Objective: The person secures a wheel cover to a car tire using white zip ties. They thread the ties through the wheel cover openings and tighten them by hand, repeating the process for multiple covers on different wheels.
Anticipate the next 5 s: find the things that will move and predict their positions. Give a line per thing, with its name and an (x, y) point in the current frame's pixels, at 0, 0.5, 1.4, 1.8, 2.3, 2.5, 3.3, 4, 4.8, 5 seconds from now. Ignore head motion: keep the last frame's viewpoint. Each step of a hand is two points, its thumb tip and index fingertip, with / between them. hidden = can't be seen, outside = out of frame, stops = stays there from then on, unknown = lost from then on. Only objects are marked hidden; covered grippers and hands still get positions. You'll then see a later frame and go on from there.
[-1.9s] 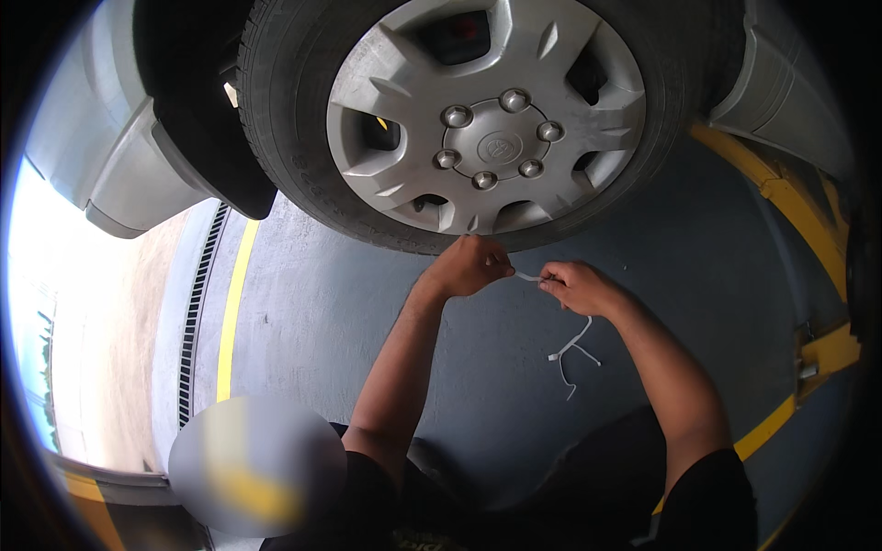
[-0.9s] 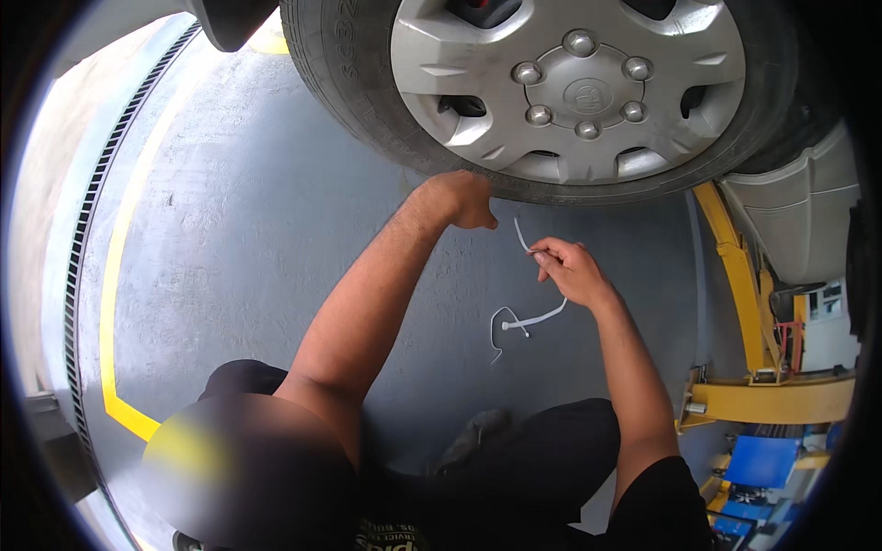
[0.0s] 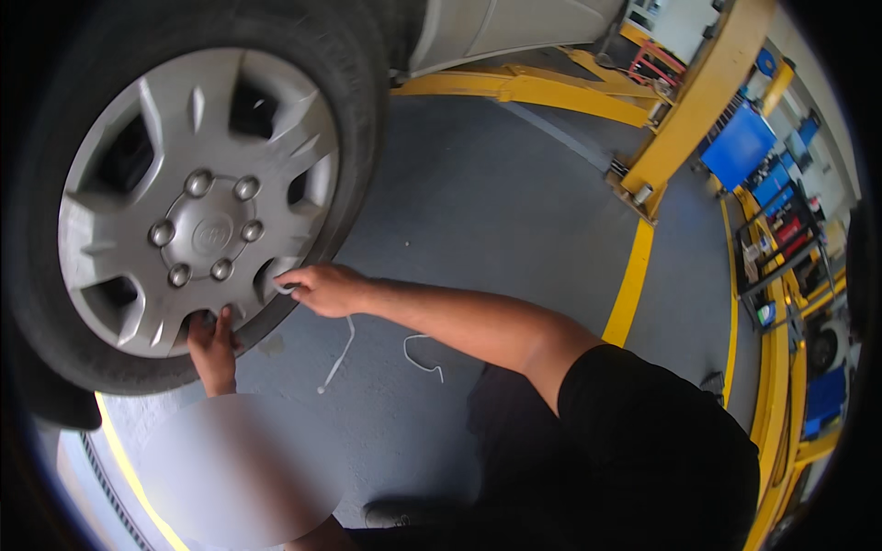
white zip tie: (350, 324) (286, 341) (323, 322) (323, 321) (295, 323) (296, 325) (299, 313) (306, 289) (314, 290) (315, 281)
left hand: (227, 307)/(222, 307) (213, 309)/(215, 312) (226, 304)/(229, 308) (219, 307)/(219, 321) (212, 305)/(212, 333) (213, 305)/(214, 333) (226, 306)/(224, 316) (246, 314)/(226, 293) (245, 315)/(226, 289) (250, 312)/(217, 292)
right hand: (298, 296)/(282, 283) (256, 293)/(247, 283) (266, 293)/(258, 287) (267, 292)/(260, 286) (253, 271)/(246, 276) (256, 271)/(247, 272) (255, 273)/(251, 284) (270, 266)/(270, 276) (278, 259)/(275, 260) (282, 257)/(278, 260)

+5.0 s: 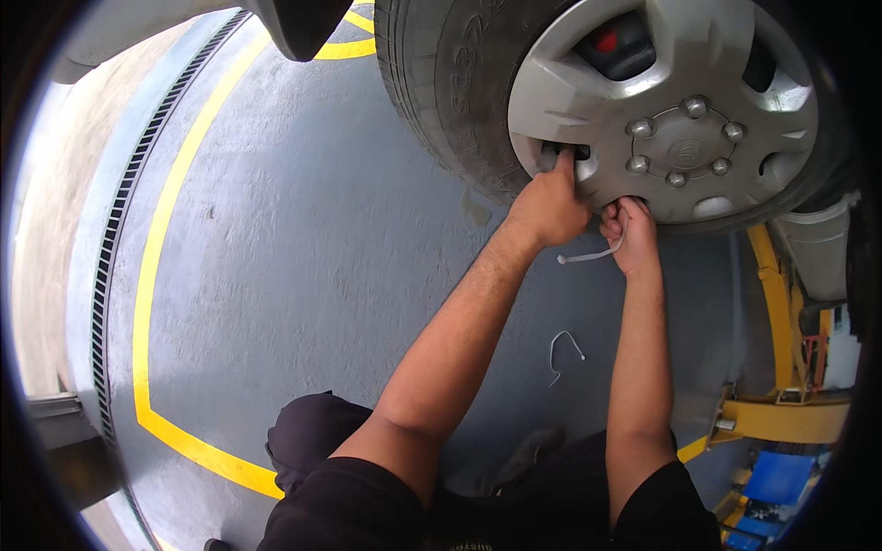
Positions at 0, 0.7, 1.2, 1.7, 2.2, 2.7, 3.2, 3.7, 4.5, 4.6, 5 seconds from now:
white zip tie: (620, 240) (618, 249) (627, 252) (617, 260) (594, 244) (589, 236) (601, 237) (605, 234) (613, 281) (632, 302) (621, 342)
left hand: (579, 199)/(564, 148) (577, 225)/(561, 186) (582, 225)/(566, 185) (591, 197)/(574, 168) (591, 201)/(571, 180) (583, 182)/(579, 188) (585, 180)/(578, 189) (552, 205)/(543, 187) (576, 234)/(575, 205) (596, 242)/(600, 212) (623, 241)/(622, 224)
right hand: (619, 195)/(614, 192) (623, 204)/(616, 204) (630, 205)/(623, 199) (622, 202)/(614, 193) (612, 194)/(608, 193) (606, 191)/(599, 192) (611, 193)/(608, 196) (615, 210)/(606, 192) (621, 275)/(617, 291) (635, 285)/(633, 304) (639, 263)/(622, 280)

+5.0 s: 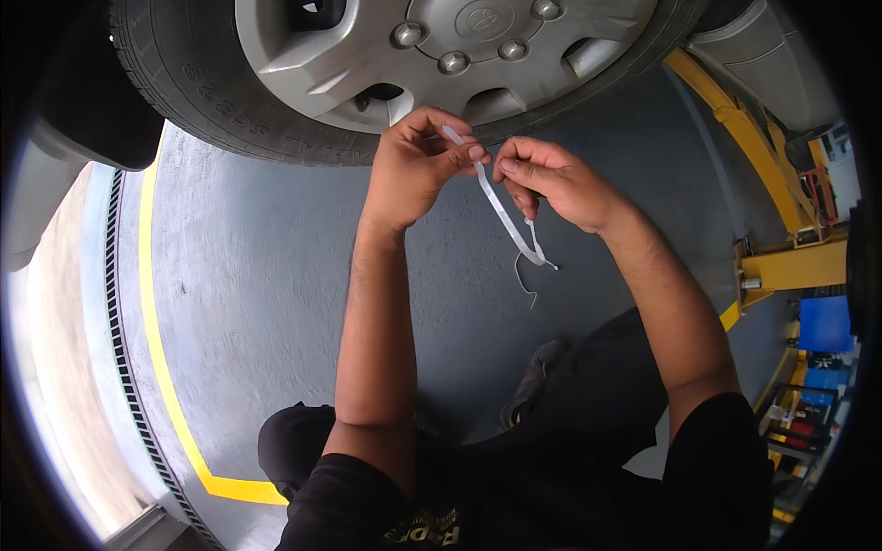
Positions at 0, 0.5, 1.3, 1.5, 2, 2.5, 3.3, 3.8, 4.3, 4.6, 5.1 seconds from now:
white zip tie: (524, 248) (573, 185) (544, 174) (544, 159) (534, 176) (512, 168) (539, 174) (552, 171) (553, 172) (533, 181) (521, 182)
left hand: (474, 145)/(466, 129) (499, 144)/(510, 132) (496, 120)/(495, 119) (503, 116)/(502, 116) (490, 117)/(489, 122) (484, 116)/(481, 154) (471, 115)/(467, 153) (466, 133)/(462, 132) (469, 132)/(476, 129) (465, 120)/(470, 124) (473, 126)/(466, 137)
right hand: (501, 158)/(498, 183) (530, 133)/(528, 158) (519, 131)/(519, 149) (516, 129)/(524, 146) (501, 142)/(507, 160) (496, 150)/(497, 176) (514, 143)/(500, 148) (529, 130)/(510, 130) (521, 133)/(501, 133) (506, 142)/(487, 148) (491, 151)/(486, 167)

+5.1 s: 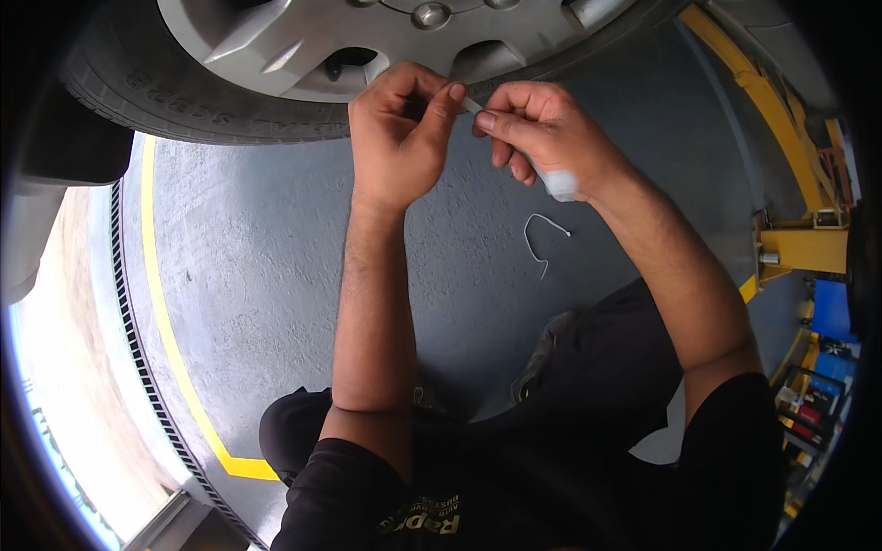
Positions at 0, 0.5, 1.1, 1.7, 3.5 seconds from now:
white zip tie: (517, 149) (515, 160) (465, 137) (389, 122) (427, 115)
left hand: (456, 88)/(448, 100) (418, 82)/(447, 96) (376, 99)/(386, 104) (291, 179)/(289, 165) (296, 151)/(323, 141)
right hand: (479, 115)/(476, 133) (493, 121)/(470, 118) (476, 122)/(464, 113) (444, 100)/(437, 94) (436, 84)/(424, 76)

